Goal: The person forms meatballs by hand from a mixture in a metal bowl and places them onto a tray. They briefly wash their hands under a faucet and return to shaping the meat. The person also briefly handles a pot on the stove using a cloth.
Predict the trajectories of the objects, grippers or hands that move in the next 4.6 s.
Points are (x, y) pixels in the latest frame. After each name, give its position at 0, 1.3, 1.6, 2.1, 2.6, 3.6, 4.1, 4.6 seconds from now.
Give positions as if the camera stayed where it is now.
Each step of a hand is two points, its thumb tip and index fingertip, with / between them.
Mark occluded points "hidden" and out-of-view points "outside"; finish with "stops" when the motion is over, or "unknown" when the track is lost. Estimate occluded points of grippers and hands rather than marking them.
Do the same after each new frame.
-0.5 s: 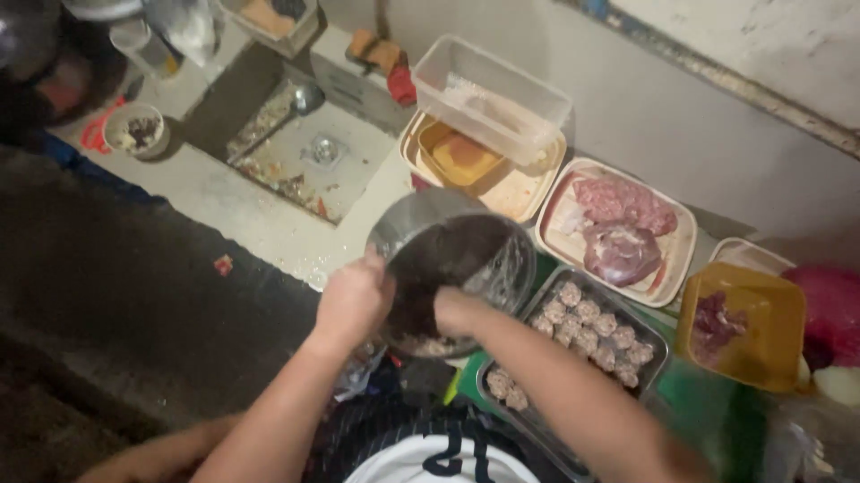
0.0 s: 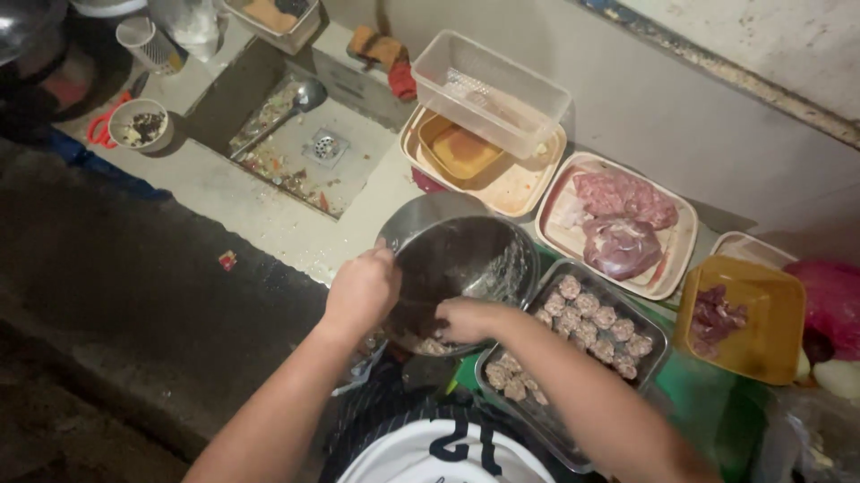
round metal mixing bowl: (457, 274) (428, 284) (427, 282) (436, 270) stops
small lump of meatball mixture: (434, 342) hidden hidden hidden hidden (454, 330) (403, 311) (409, 290)
left hand: (392, 270)/(385, 267) (387, 225)/(398, 238) (351, 257)/(341, 272) (362, 270)/(359, 279) (362, 267)/(354, 276) (363, 266)/(357, 273) (362, 265)/(353, 265) (408, 254)/(419, 255)
right hand: (436, 338)/(441, 333) (398, 274)/(387, 265) (461, 269)/(465, 267) (390, 310)/(390, 309) (417, 283)/(421, 292) (445, 327)/(451, 333) (407, 320)/(396, 311) (409, 275)/(405, 266)

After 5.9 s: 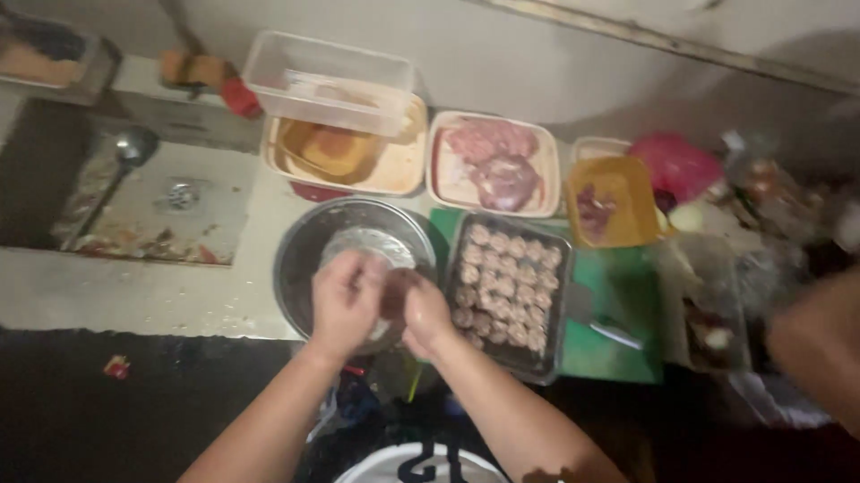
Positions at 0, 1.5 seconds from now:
left hand: (390, 270)/(384, 287) outside
right hand: (393, 284)/(378, 278) outside

